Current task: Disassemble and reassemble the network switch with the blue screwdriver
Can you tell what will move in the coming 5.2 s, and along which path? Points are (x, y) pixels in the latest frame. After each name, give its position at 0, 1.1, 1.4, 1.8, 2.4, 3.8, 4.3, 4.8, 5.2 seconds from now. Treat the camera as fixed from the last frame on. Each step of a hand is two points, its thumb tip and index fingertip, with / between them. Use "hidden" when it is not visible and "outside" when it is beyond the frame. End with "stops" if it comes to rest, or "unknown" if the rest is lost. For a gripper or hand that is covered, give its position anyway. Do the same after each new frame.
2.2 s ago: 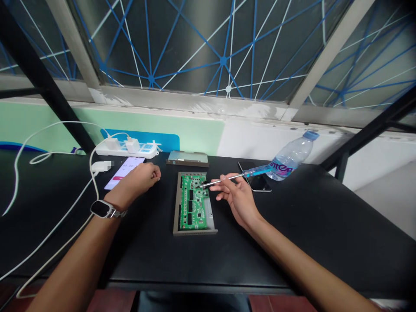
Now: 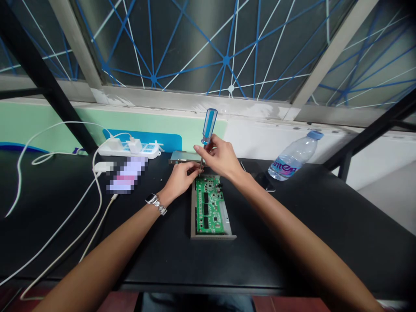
right hand: (197, 147)/(206, 150) (198, 141)/(205, 147) (200, 142)/(201, 146) (197, 141)/(212, 150) (199, 143)/(200, 148) (198, 157)/(206, 159) (199, 156)/(200, 158) (194, 156)/(198, 158) (198, 156)/(202, 159)

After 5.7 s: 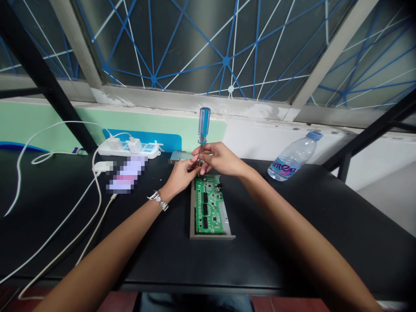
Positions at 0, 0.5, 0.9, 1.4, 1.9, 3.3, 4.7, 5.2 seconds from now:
blue-handled screwdriver: (202, 143) (204, 143) (203, 144) (201, 142) (204, 142) (199, 143) (243, 178) (242, 178)
left hand: (204, 168)/(203, 172) (204, 169)/(206, 168) (201, 169)/(202, 170) (206, 167)/(207, 170) (202, 169)/(204, 166) (204, 169)/(204, 170) (200, 187)/(202, 190) (199, 187)/(200, 189)
right hand: (197, 158)/(194, 156) (196, 157)/(202, 158) (197, 157)/(195, 158) (194, 157)/(195, 156) (198, 156)/(200, 156) (196, 160)/(196, 160) (229, 179)/(239, 178) (230, 178)/(239, 178)

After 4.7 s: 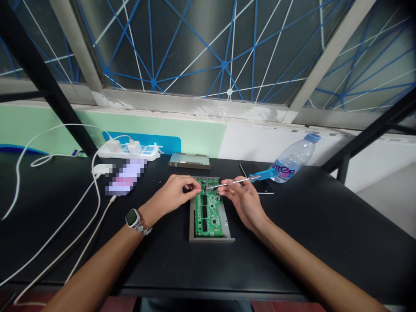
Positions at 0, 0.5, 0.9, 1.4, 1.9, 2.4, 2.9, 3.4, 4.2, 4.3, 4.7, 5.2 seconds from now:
blue-handled screwdriver: (242, 180) (242, 180) (244, 180) (248, 178) (243, 179) (248, 176) (274, 167) (276, 164) (214, 139) (213, 142) stops
open network switch with green circuit board: (210, 209) (210, 209) (210, 209) (210, 209) (210, 209) (210, 209) (211, 212) (207, 221) (207, 211) stops
small silver screw: (203, 189) (201, 187) (203, 186) (188, 177) (179, 179) (171, 182) (164, 184) stops
left hand: (200, 190)/(201, 192) (198, 189)/(200, 191) (200, 187)/(201, 189) (184, 177)/(186, 180) (161, 181)/(163, 183) (188, 203)/(196, 195) (219, 232)/(207, 220) (208, 186)/(208, 185) (211, 172)/(214, 175) (211, 173)/(214, 177) (209, 174)/(212, 177) (209, 175)/(213, 174)
right hand: (228, 181)/(238, 181) (229, 180)/(238, 180) (230, 178)/(236, 182) (234, 175)/(237, 179) (228, 180)/(233, 183) (233, 177)/(239, 180) (252, 166)/(259, 168) (250, 167)/(256, 169) (206, 158)/(209, 156) (206, 160)/(209, 157) (207, 163)/(208, 160) (204, 152)/(212, 156)

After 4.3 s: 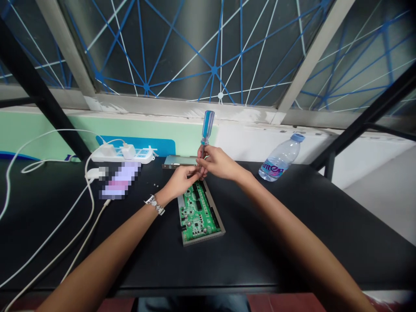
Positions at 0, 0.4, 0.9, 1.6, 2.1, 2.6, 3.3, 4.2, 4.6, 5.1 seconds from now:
left hand: (203, 174)/(206, 177) (201, 174)/(204, 178) (202, 175)/(205, 174) (194, 178)/(201, 177) (192, 178)/(200, 177) (200, 172)/(205, 170) stops
right hand: (198, 161)/(200, 159) (199, 164)/(200, 161) (195, 154)/(203, 157) (198, 146)/(207, 153) (197, 148)/(201, 152) (196, 147)/(200, 151) (198, 147)/(198, 149) (196, 156)/(200, 158) (196, 156)/(197, 159) (199, 160)/(201, 162)

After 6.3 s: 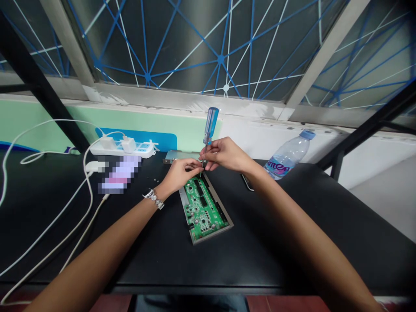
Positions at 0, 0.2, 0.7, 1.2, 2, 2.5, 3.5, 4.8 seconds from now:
blue-handled screwdriver: (207, 142) (206, 142) (208, 142) (206, 142) (207, 141) (207, 142) (238, 145) (237, 173)
left hand: (204, 169)/(203, 169) (205, 168)/(205, 170) (208, 169)/(207, 170) (205, 169)/(205, 170) (205, 169)/(205, 168) (207, 169)/(207, 172) (189, 176)/(197, 173) (191, 184)/(192, 187)
right hand: (200, 158)/(202, 158) (199, 158)/(198, 157) (199, 158)/(206, 159) (201, 159)/(198, 158) (202, 160)/(202, 159) (198, 160)/(199, 156) (223, 150)/(225, 156) (224, 174)/(232, 174)

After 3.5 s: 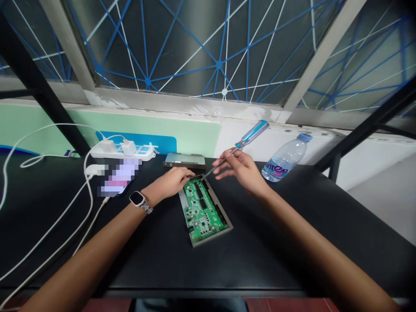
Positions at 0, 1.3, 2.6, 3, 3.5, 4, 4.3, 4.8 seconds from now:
blue-handled screwdriver: (237, 148) (236, 176) (237, 177) (235, 177) stops
small silver screw: hidden (194, 186) (183, 171) (158, 184) stops
left hand: (188, 179)/(196, 176) (191, 187)/(192, 190) (178, 173)/(180, 174) (153, 181)/(156, 184) (157, 184)/(159, 180) (158, 184)/(160, 185) (151, 177)/(153, 176) (151, 181)/(155, 183)
right hand: (222, 154)/(224, 159) (223, 177)/(231, 177) (225, 177)/(232, 177) (220, 179)/(228, 178) (219, 180)/(227, 179) stops

